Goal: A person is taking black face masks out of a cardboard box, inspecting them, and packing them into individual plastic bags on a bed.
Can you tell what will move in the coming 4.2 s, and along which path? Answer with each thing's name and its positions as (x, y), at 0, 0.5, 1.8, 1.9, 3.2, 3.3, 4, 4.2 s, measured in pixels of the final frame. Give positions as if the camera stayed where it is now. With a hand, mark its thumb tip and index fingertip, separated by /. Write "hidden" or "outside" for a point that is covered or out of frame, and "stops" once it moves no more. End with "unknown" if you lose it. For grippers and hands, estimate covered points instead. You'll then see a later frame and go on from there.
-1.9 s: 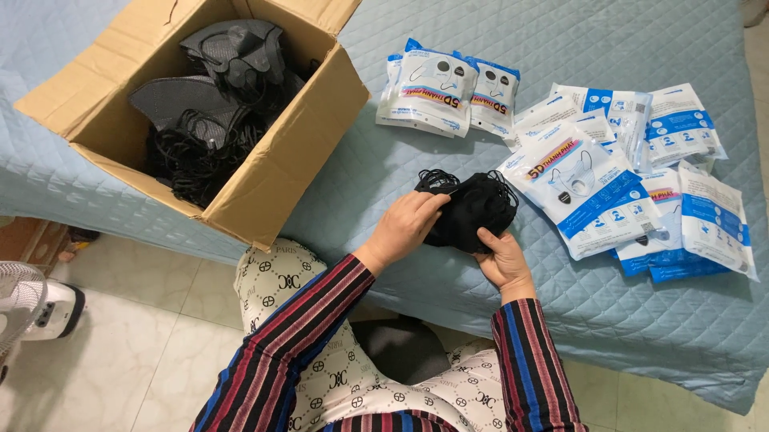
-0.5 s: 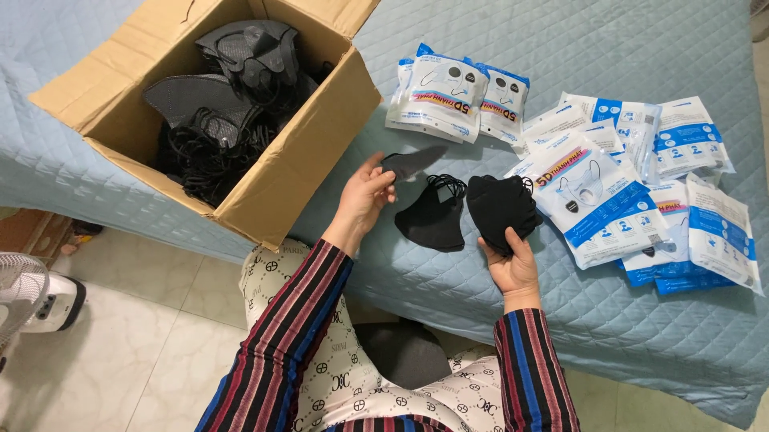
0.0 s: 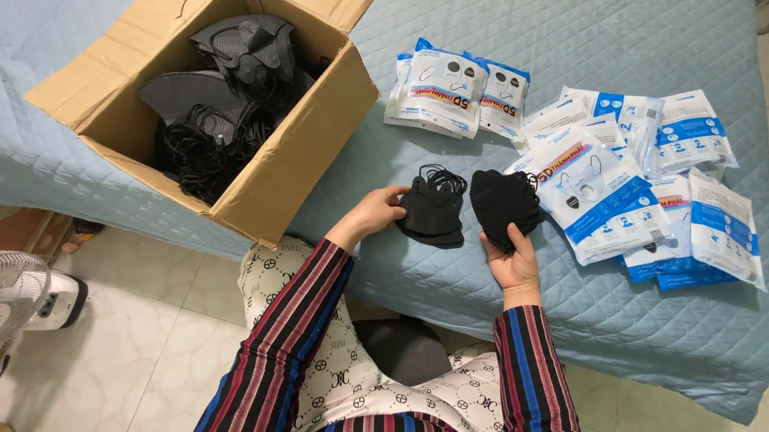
left hand: (403, 213)/(408, 192) (407, 214)/(418, 193) (433, 209)/(441, 189) (432, 194)/(444, 170) (435, 248)/(421, 184) (434, 247)/(422, 185) (435, 250)/(428, 188) (435, 251)/(428, 189)

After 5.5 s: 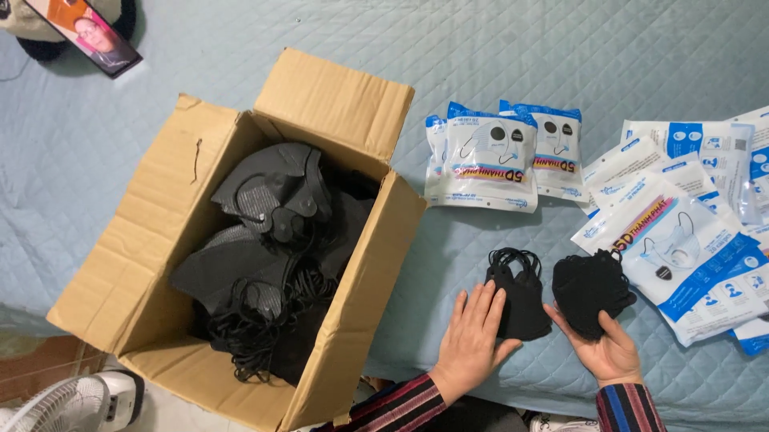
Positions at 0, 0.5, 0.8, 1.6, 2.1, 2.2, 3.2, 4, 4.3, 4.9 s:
stack of black face masks: (591, 292) (573, 279) (566, 275) (533, 304) (587, 275) (586, 275) (566, 273) (555, 270) (556, 271) (579, 277)
black face mask: hidden hidden hidden outside (623, 428) (603, 406) outside stops
black face mask: hidden hidden hidden hidden hidden hidden hidden hidden (609, 346) (505, 299)
left hand: (517, 344)/(499, 292) (507, 321)/(484, 277) (497, 318)/(479, 268) (476, 325)/(480, 312) (465, 285)/(463, 269) (460, 288)/(456, 272) (484, 244)/(489, 215) (523, 293)/(514, 262) (529, 299)/(525, 290) (448, 250)/(447, 234)
right hand: (598, 317)/(585, 284) (586, 298)/(580, 271) (577, 296)/(572, 274) (555, 313)/(544, 300) (599, 292)/(592, 281) (598, 292)/(592, 281) (584, 288)/(567, 267) (570, 290)/(559, 265) (564, 289)/(556, 265) (606, 289)/(583, 269)

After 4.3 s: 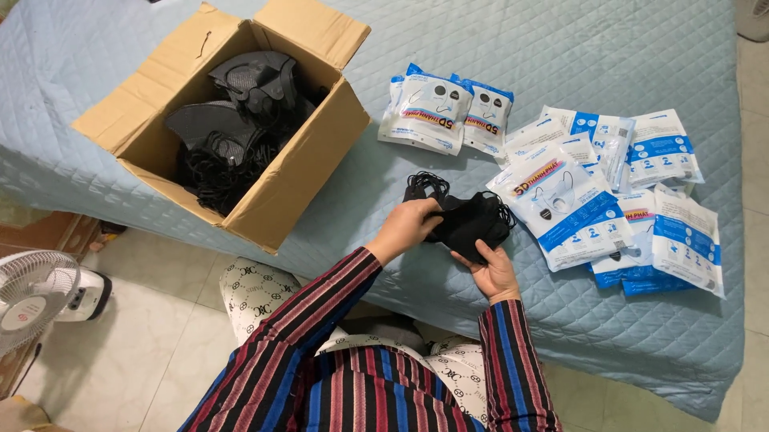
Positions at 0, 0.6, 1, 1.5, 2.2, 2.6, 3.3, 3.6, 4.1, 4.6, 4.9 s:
black face mask: (461, 216) (401, 177) (420, 199) (419, 215) (426, 223) stops
black face mask: hidden hidden hidden hidden hidden hidden hidden hidden hidden (441, 220) (439, 186)
left hand: (438, 220)/(437, 214) (385, 172)/(388, 164) (396, 203)/(396, 191) (393, 214)/(385, 195) (421, 196)/(426, 192) (444, 206)/(445, 186) (440, 210)/(441, 204) (442, 225)/(439, 196) (436, 231)/(437, 204) (435, 226)/(432, 218) (428, 190)/(427, 182)
right hand: (481, 243)/(479, 224) (503, 232)/(490, 217) (499, 235)/(487, 219) (492, 237)/(484, 221) (489, 240)/(486, 224) (479, 244)/(480, 225) (479, 243)/(480, 226) (480, 244)/(480, 226) (479, 244)/(479, 225) (481, 242)/(480, 225) (486, 242)/(487, 228)

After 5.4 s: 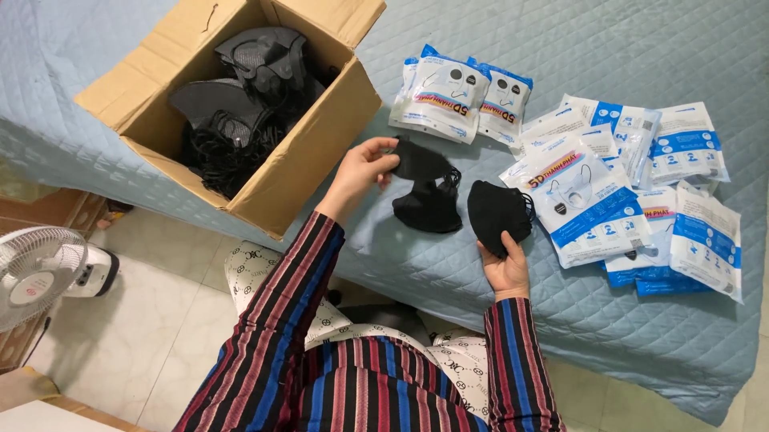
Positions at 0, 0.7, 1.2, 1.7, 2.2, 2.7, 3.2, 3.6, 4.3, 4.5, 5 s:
stack of black face masks: (499, 215) (501, 215) (500, 213) (493, 214) (483, 219) (482, 222) (494, 216) (497, 217) (497, 216) (491, 216) (481, 219)
black face mask: (421, 161) (427, 207) (423, 203) (423, 203) (423, 203) (423, 203) (423, 203) hidden hidden hidden hidden
black face mask: hidden hidden hidden hidden hidden (460, 212) (440, 155) (427, 205) (412, 188) stops
left hand: (396, 161)/(396, 145) (404, 211)/(404, 195) (426, 215)/(428, 208) (435, 168)/(442, 148) (440, 185)/(444, 174) (444, 211)/(449, 204) (405, 154)/(410, 142) (402, 214)/(403, 203) (421, 239)/(417, 180) (417, 229)/(413, 177) (446, 220)/(453, 181)
right hand: (506, 234)/(506, 219) (507, 234)/(508, 218) (507, 233)/(506, 218) (501, 233)/(501, 216) (488, 238)/(490, 220) (485, 236)/(484, 221) (501, 232)/(498, 221) (517, 225)/(500, 213) (516, 226)/(499, 214) (514, 228)/(499, 215) (491, 236)/(486, 235)

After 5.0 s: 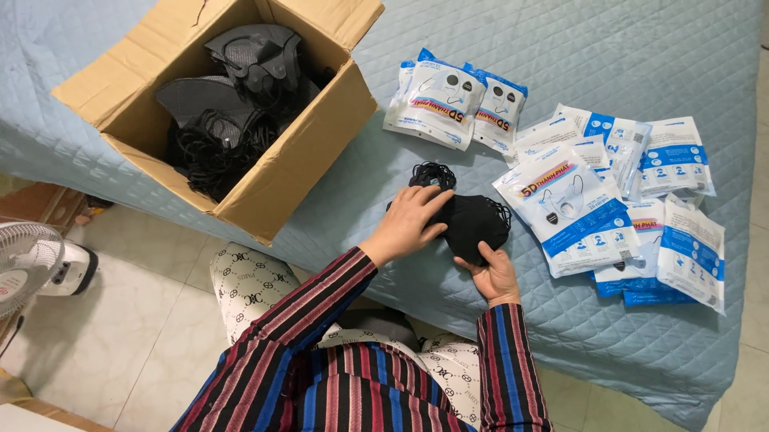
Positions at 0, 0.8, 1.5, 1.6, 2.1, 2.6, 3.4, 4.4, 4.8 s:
stack of black face masks: (476, 227) (472, 226) (472, 231) (472, 231) (482, 226) (514, 227) (512, 228) stops
black face mask: hidden hidden (467, 216) (468, 217) (450, 201) (434, 210) (445, 207) (446, 217) (446, 217)
left hand: (443, 227)/(451, 189) (437, 236)/(440, 206) (439, 228)/(436, 223) (441, 227)/(437, 223) (416, 191)/(415, 180) (383, 189)/(385, 181) (405, 209)/(398, 196) (445, 176)/(449, 160) (438, 193)/(430, 177)
right hand: (484, 245)/(480, 243) (480, 246)/(473, 234) (479, 245)/(473, 231) (479, 246)/(475, 231) (486, 244)/(485, 235) (522, 249)/(523, 237) stops

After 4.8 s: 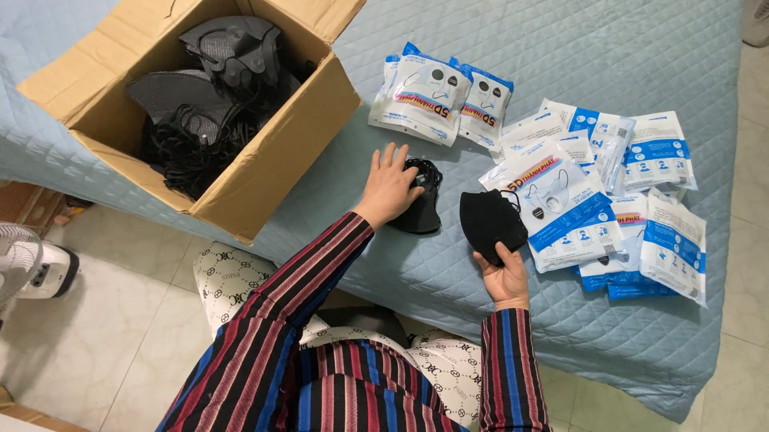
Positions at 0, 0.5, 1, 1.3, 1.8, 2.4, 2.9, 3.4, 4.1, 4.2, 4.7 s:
stack of black face masks: (491, 223) (483, 225) (490, 225) (491, 225) (492, 225) (492, 225) (482, 231) (479, 227) (480, 230) stops
black face mask: hidden (475, 221) (416, 194) (428, 160) (413, 191) (404, 205) (401, 199) stops
left hand: (421, 189)/(413, 172) (453, 215)/(454, 195) (399, 178)/(405, 169) (398, 160)/(402, 142) (383, 189)/(387, 176) (382, 208)/(372, 186) (393, 232)/(394, 176) (427, 360)/(437, 352) (450, 238)/(461, 203) (450, 240)/(460, 207) (446, 229)/(446, 219)
right hand: (501, 245)/(501, 232) (488, 248)/(490, 234) (503, 240)/(498, 230) (520, 234)/(499, 222) (522, 234)/(501, 221) (519, 235)/(499, 221) (515, 240)/(497, 226) (496, 241)/(480, 234) (491, 246)/(486, 245) (490, 246)/(484, 244) (488, 246)/(484, 237)

